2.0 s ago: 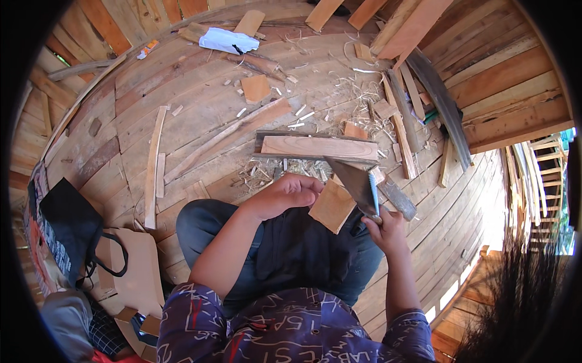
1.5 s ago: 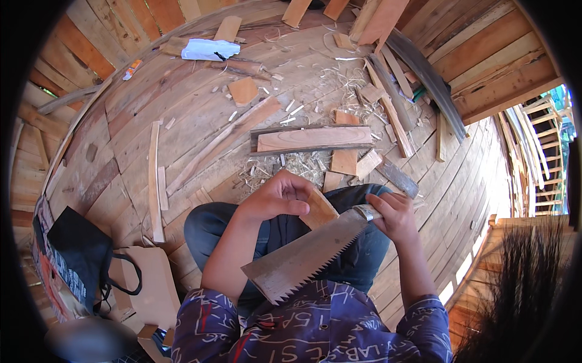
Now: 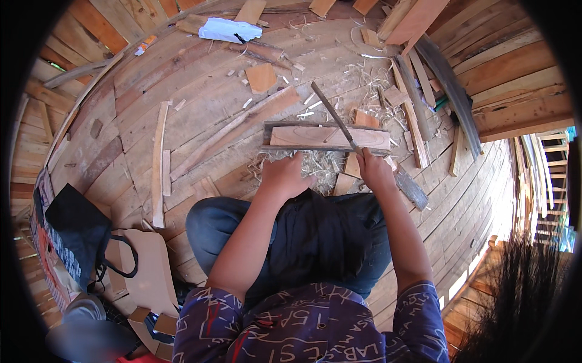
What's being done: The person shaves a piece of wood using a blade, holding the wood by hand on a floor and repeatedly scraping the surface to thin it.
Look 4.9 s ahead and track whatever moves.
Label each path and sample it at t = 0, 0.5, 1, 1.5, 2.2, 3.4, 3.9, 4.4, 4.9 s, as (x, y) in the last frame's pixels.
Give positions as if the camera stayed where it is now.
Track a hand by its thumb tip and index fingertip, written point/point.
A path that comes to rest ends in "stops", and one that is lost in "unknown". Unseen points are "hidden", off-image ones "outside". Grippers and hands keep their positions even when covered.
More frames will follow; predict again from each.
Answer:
serrated steel blade with handle: (338, 120) (337, 106) (339, 108) (323, 114) (333, 102) (326, 117) (329, 116) stops
small square wood piece: (327, 137) (328, 123) (329, 124) (322, 132) (324, 120) (322, 134) (324, 134) stops
left hand: (312, 180)/(297, 158) (311, 179)/(297, 160) (310, 181)/(295, 162) (305, 178)/(290, 161) (305, 179)/(290, 163) (325, 147)/(317, 135) (322, 138)/(318, 136) stops
right hand: (359, 156)/(365, 156) (359, 148)/(365, 149) (360, 149)/(367, 151) (349, 149)/(357, 149) (354, 147)/(361, 148) (352, 154)/(361, 157) stops

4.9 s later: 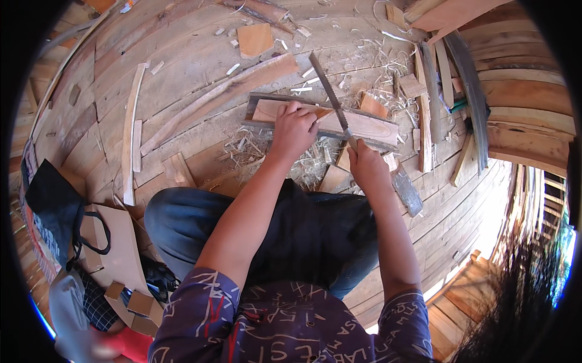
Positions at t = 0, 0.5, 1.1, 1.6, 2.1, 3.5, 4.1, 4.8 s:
serrated steel blade with handle: (333, 98) (331, 96) (331, 94) (331, 95) (336, 83) stops
left hand: (316, 125)/(312, 121) (314, 122)/(311, 121) (325, 124)/(320, 112) (298, 143)/(289, 98) (295, 141)/(290, 97) (291, 136)/(281, 95) unknown
right hand: (349, 148)/(358, 149) (348, 147)/(357, 150) (349, 145)/(358, 151) (352, 146)/(361, 151) (354, 143)/(363, 149) (357, 138)/(365, 137) stops

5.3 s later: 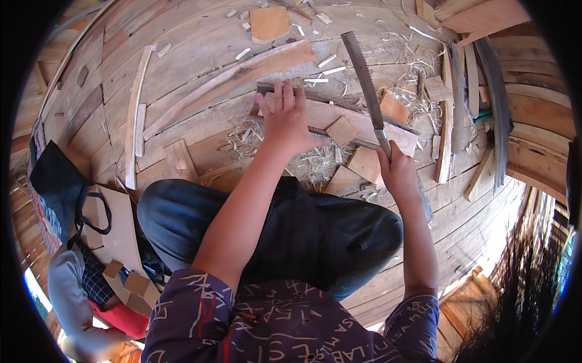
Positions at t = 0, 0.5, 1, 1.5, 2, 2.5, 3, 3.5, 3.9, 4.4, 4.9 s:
serrated steel blade with handle: (368, 89) (373, 89) (348, 85) (342, 86) (337, 84) (334, 80) (329, 95) (344, 106) (337, 94) (338, 91) (339, 90)
small square wood piece: (341, 132) (348, 132) (334, 111) (333, 109) (331, 109) (334, 110) (357, 102) (338, 116) stops
left hand: (322, 139)/(299, 90) (346, 137)/(333, 128) (329, 115)/(325, 111) (331, 116)/(326, 111) (331, 116)/(325, 112) (332, 114)/(328, 111) (339, 123)/(330, 118) (333, 124)/(326, 123) (332, 126)/(326, 121) (335, 125)/(328, 117) (334, 122)/(327, 121)
right hand: (380, 149)/(387, 146) (383, 155)/(390, 152) (369, 148)/(377, 151) (363, 144)/(371, 146) (363, 141)/(373, 143) (367, 148)/(376, 152) (410, 198)/(418, 170) (373, 153)/(381, 153) (365, 146)/(374, 149) stops

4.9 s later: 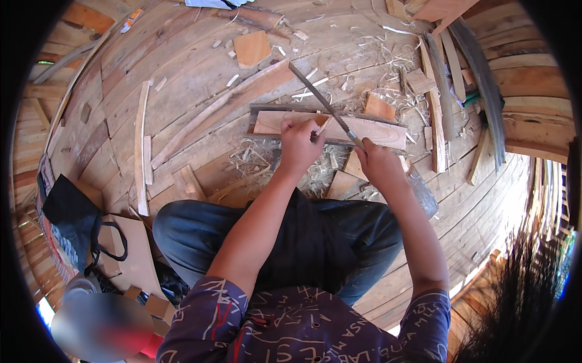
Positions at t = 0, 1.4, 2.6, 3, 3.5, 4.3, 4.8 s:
serrated steel blade with handle: (324, 101) (330, 98) (353, 104) (336, 101) (335, 98) (341, 98) (328, 99)
small square wood piece: (323, 124) (326, 122) (347, 129) (334, 124) (332, 119) (334, 122) (320, 121)
left hand: (324, 131)/(317, 132) (323, 132)/(318, 132) (344, 137)/(340, 134) (331, 138)/(328, 135) (327, 134)/(324, 131) (297, 146)/(283, 104) (269, 129)/(276, 103)
right hand: (357, 147)/(367, 150) (357, 146)/(366, 151) (374, 154)/(381, 158) (365, 152)/(374, 156) (364, 148)/(374, 155) (377, 159)/(379, 145) (365, 150)/(366, 138)

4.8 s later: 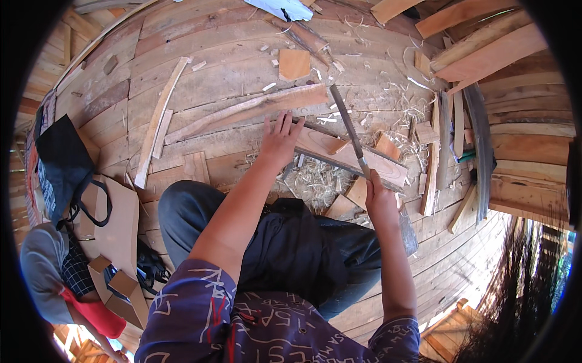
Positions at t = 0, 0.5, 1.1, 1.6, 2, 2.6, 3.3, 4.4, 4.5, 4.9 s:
serrated steel blade with handle: (350, 129) (343, 128) (353, 114) (365, 107) (365, 109) (347, 125) (357, 130) (379, 110) (355, 127) (357, 121)
small square wood piece: (337, 146) (332, 148) (341, 136) (349, 130) (349, 132) (338, 145) (346, 148) (359, 132) (345, 146) (346, 141)
right hand: (370, 181)/(373, 170) (366, 181)/(369, 169) (371, 175)/(375, 163) (372, 173)/(376, 162) (373, 175)/(376, 163) (369, 178)/(372, 167) (372, 182)/(377, 177) (380, 174)/(386, 176) (371, 179)/(378, 180) (374, 177)/(381, 178)

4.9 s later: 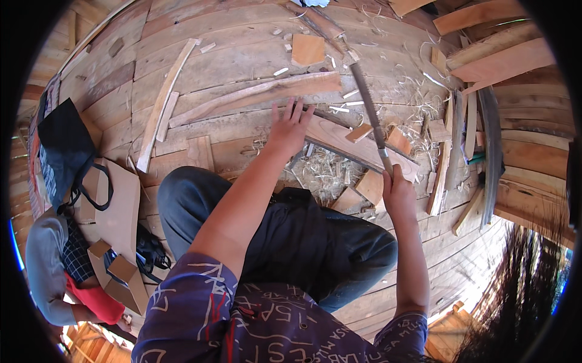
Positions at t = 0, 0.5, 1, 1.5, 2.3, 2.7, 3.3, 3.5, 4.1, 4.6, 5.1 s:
serrated steel blade with handle: (372, 113) (360, 120) (384, 106) (378, 108) (373, 105) (362, 116) (359, 115) (362, 112) (356, 118) (356, 139) (339, 200)
small square wood piece: (359, 132) (348, 138) (368, 131) (361, 133) (359, 126) (352, 135) (351, 136) (351, 135) (347, 137) (364, 165) (353, 229)
right hand: (385, 172)/(392, 174) (376, 176)/(385, 176) (385, 183)/(392, 184) (382, 180)/(389, 182) (381, 168)/(388, 172) (376, 169)/(384, 173) (373, 170)/(381, 176) (376, 169)/(384, 174) (373, 172)/(380, 176) (403, 225)/(407, 217) (394, 278)/(402, 275)

